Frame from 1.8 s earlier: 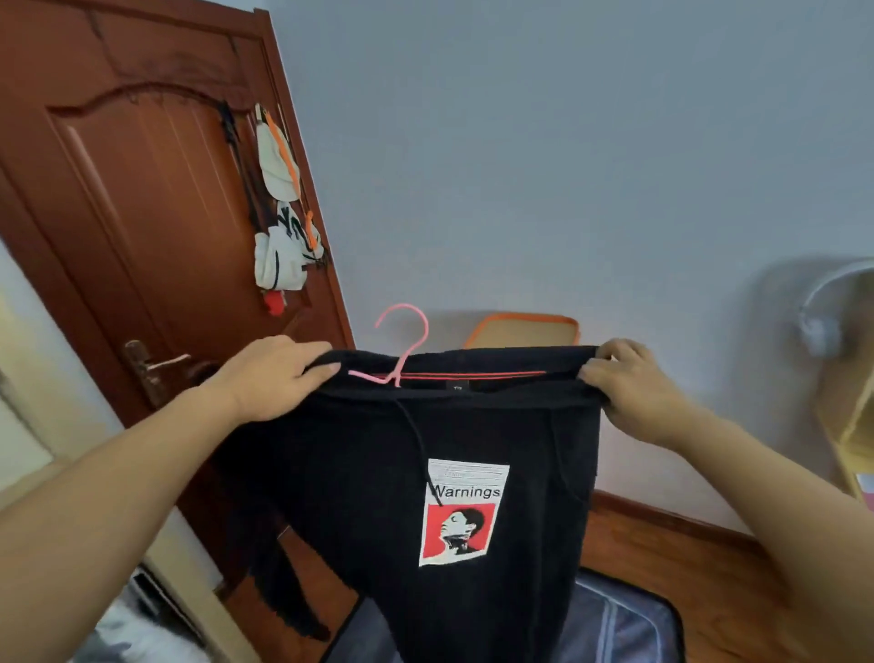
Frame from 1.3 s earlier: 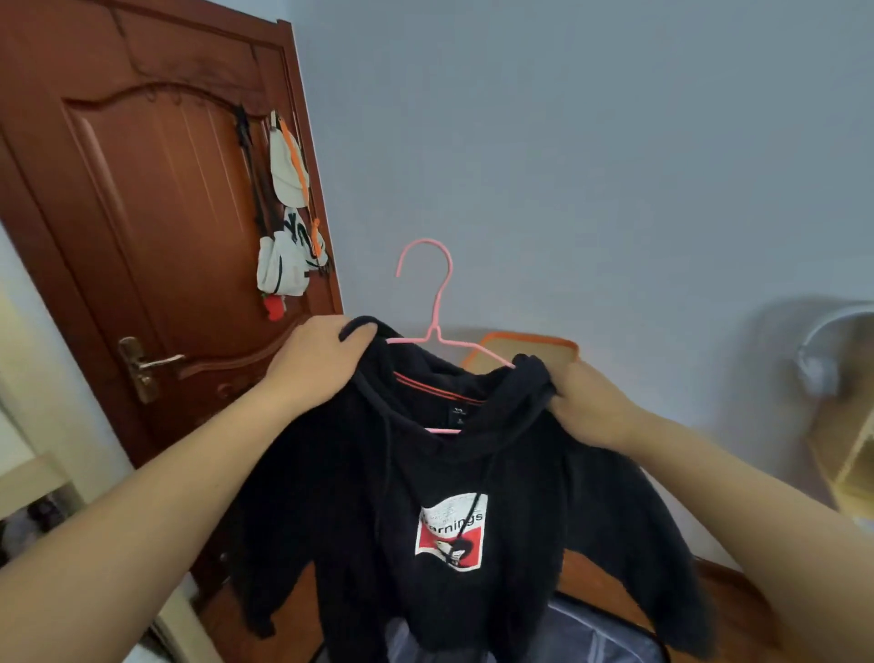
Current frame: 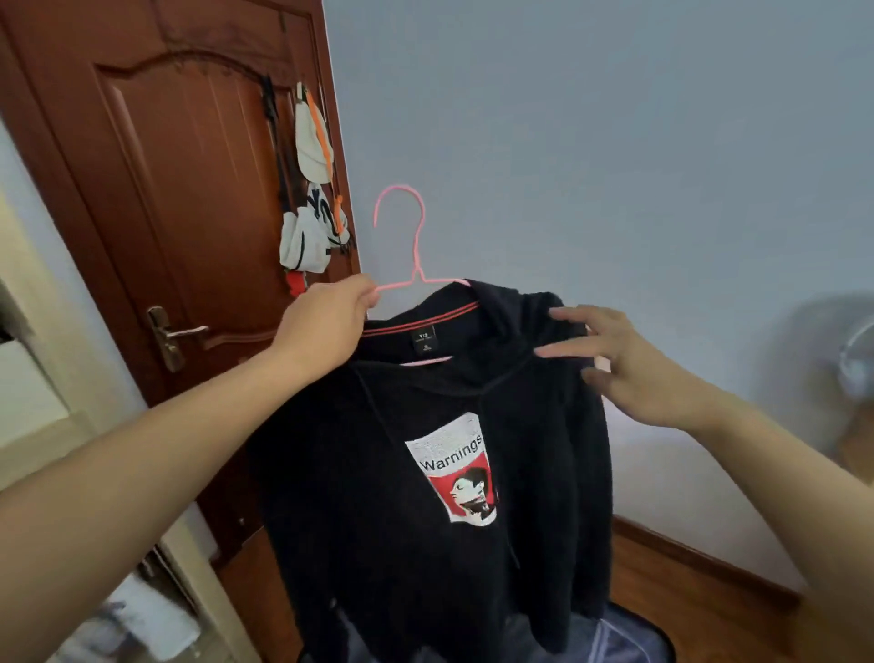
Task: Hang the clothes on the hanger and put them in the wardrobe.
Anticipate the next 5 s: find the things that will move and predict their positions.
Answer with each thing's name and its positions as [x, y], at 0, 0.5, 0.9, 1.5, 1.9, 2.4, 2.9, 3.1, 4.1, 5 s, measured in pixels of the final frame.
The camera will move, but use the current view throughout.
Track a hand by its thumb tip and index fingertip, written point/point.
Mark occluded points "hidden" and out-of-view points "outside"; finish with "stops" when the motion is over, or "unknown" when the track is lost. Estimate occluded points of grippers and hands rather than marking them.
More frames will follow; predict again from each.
black hoodie with Warnings print: [444, 472] [289, 499] [21, 578] outside outside hidden outside outside outside hidden
pink hanger: [418, 278] [269, 279] outside outside outside hidden hidden hidden outside hidden
left hand: [372, 291]/[367, 309] [178, 296]/[192, 298] outside outside outside outside unknown
right hand: [590, 370]/[538, 350] [420, 271]/[429, 313] [227, 254]/[253, 288] outside outside unknown

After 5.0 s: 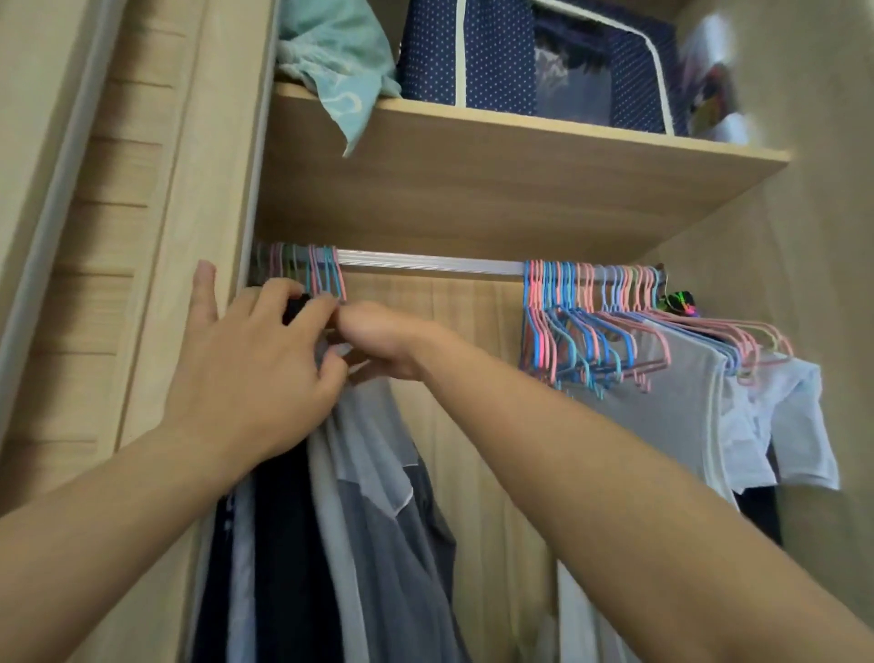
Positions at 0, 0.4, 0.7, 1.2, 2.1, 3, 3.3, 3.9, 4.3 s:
black hoodie with Warnings print: [280, 554] [294, 572] [294, 572] [294, 572] hidden hidden hidden hidden hidden
blue hanger: hidden [546, 316] [527, 316] [519, 324] hidden hidden hidden hidden hidden
bunch of gray shirts on hangers: [382, 526] [399, 494] [401, 492] [364, 447] hidden hidden hidden hidden hidden
light blue denim shirts: [242, 574] [259, 361] [259, 361] [259, 361] hidden hidden hidden hidden hidden
left hand: [328, 349]/[321, 302] [379, 416]/[359, 381] [365, 423]/[356, 397] [479, 470]/[484, 442] unknown
right hand: [308, 314]/[302, 327] [598, 324]/[588, 319] [604, 324]/[592, 311] [623, 359]/[623, 355] unknown

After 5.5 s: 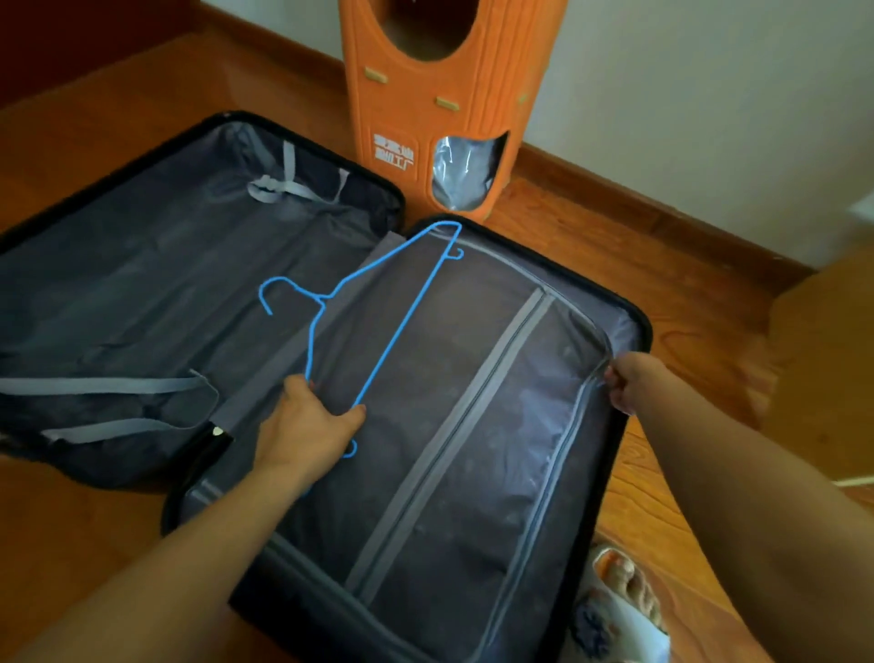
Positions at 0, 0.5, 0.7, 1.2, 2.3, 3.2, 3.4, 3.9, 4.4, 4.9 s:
blue hanger: [350, 319] [358, 331] [361, 333] [356, 363] [60, 366] [88, 352] outside [135, 307] [215, 328] [438, 348]
gray zippered suitcase divider flap: [430, 437] [415, 441] [415, 441] [426, 413] [443, 383] [419, 392] [254, 259] [255, 317] stops
left hand: [366, 402]/[313, 390] [360, 420]/[311, 403] [363, 420]/[314, 405] [348, 446]/[302, 420] [140, 430]/[104, 449] [141, 448]/[91, 446] outside [127, 463]/[40, 413] [235, 454]/[158, 421] [318, 482]/[287, 384]
right hand: [620, 377]/[614, 371] [615, 373]/[614, 370] [609, 369]/[603, 370] [515, 624]/[522, 614] [207, 505]/[194, 520] [450, 406]/[451, 398] [126, 115]/[123, 49] [416, 286]/[418, 293] [352, 369]/[375, 331] [408, 267]/[419, 286]

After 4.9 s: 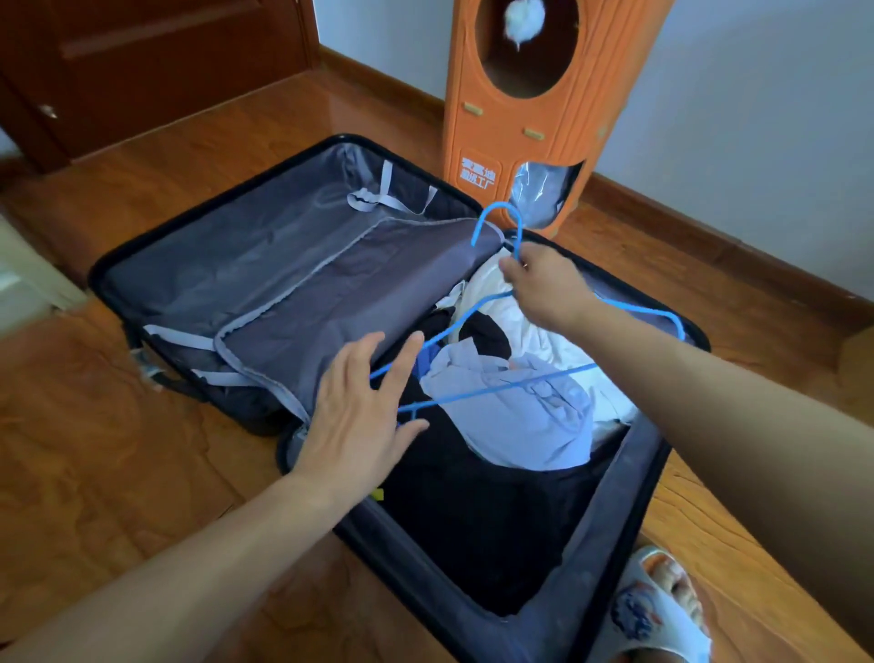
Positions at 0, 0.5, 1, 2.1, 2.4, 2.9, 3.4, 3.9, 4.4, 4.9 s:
blue hanger: [523, 328] [516, 261] outside hidden hidden hidden hidden hidden hidden hidden
black shirt with yellow GENUINE print: [478, 506] [477, 490] [638, 46] hidden hidden hidden hidden hidden hidden hidden
left hand: [417, 423]/[405, 340] [409, 495]/[416, 473] [447, 59]/[438, 127] unknown
right hand: [506, 259]/[512, 276] [539, 208]/[531, 217] outside unknown

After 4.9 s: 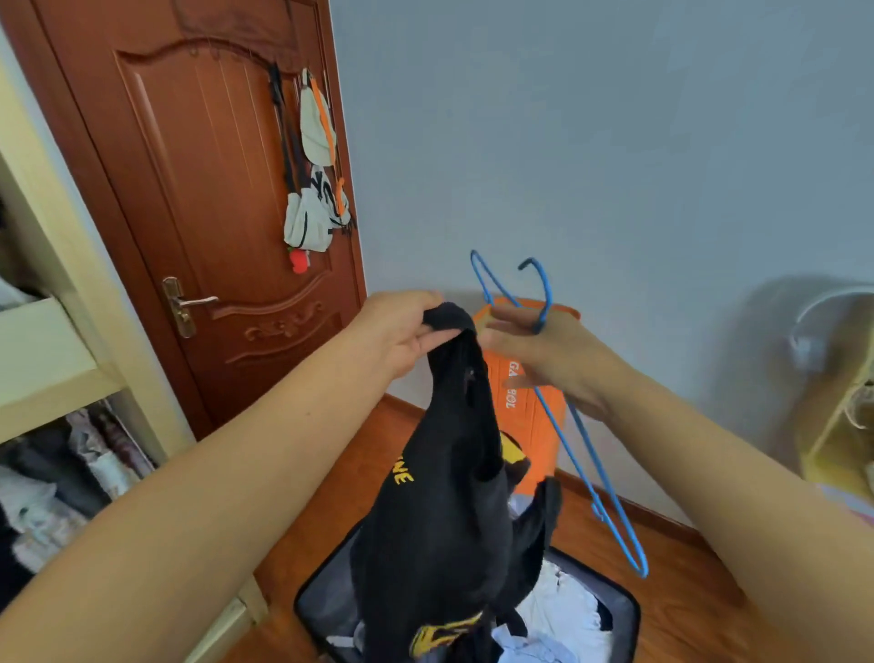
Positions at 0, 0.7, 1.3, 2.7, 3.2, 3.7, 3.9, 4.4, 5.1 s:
blue hanger: [553, 390] [551, 383] [647, 407] [539, 368] [608, 333] [494, 267] [412, 281] [355, 302] [426, 292]
black shirt with yellow GENUINE print: [444, 506] [428, 498] [451, 514] [452, 477] [447, 451] [410, 452] [397, 458] [425, 470] [432, 475]
left hand: [444, 307]/[445, 306] [347, 335]/[331, 361] [401, 328]/[393, 347] [430, 284]/[425, 309] [549, 287]/[505, 286] [446, 235]/[409, 259] [362, 270]/[330, 287] [309, 297]/[279, 318] [370, 284]/[361, 286]
right hand: [478, 338]/[485, 314] [502, 327]/[516, 332] [583, 341]/[575, 331] [515, 319]/[539, 342] [589, 276]/[593, 295] [515, 440]/[511, 406] [581, 425]/[566, 393] [580, 384]/[560, 364] [511, 327]/[512, 348]

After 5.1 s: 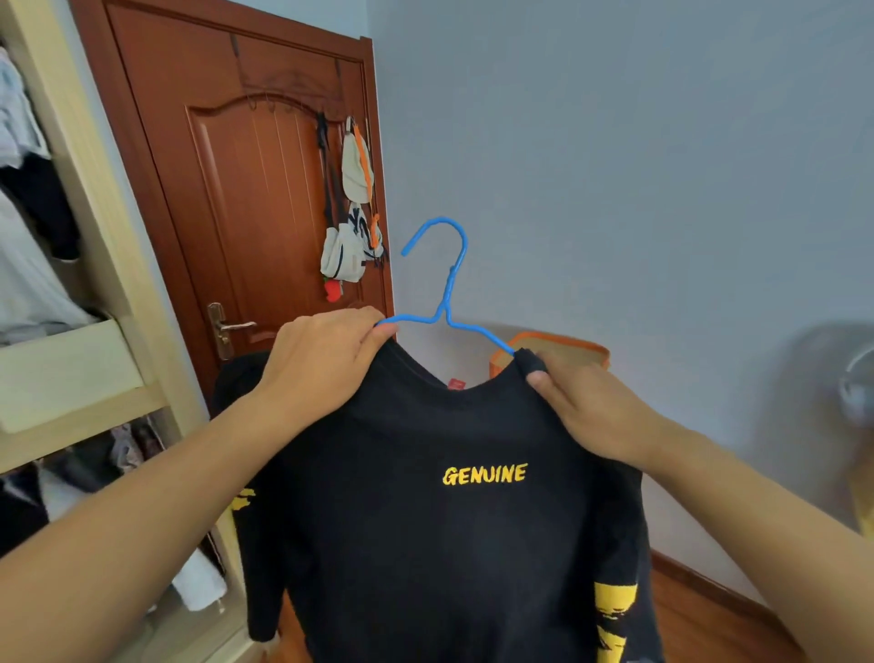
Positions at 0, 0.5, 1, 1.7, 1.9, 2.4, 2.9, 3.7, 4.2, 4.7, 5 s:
blue hanger: [445, 331] [425, 342] [444, 311] [310, 323] [208, 291] outside outside outside outside outside outside
black shirt with yellow GENUINE print: [444, 513] [382, 512] [417, 494] [377, 510] [299, 482] outside outside outside outside outside outside
left hand: [392, 322]/[385, 323] [375, 328]/[376, 313] [264, 351]/[258, 321] [273, 329]/[260, 350] [175, 294]/[169, 322] outside outside outside outside outside outside
right hand: [527, 368]/[529, 388] [532, 412]/[519, 424] [509, 327]/[509, 348] [434, 345]/[444, 364] [359, 355]/[332, 336] outside outside outside outside outside outside

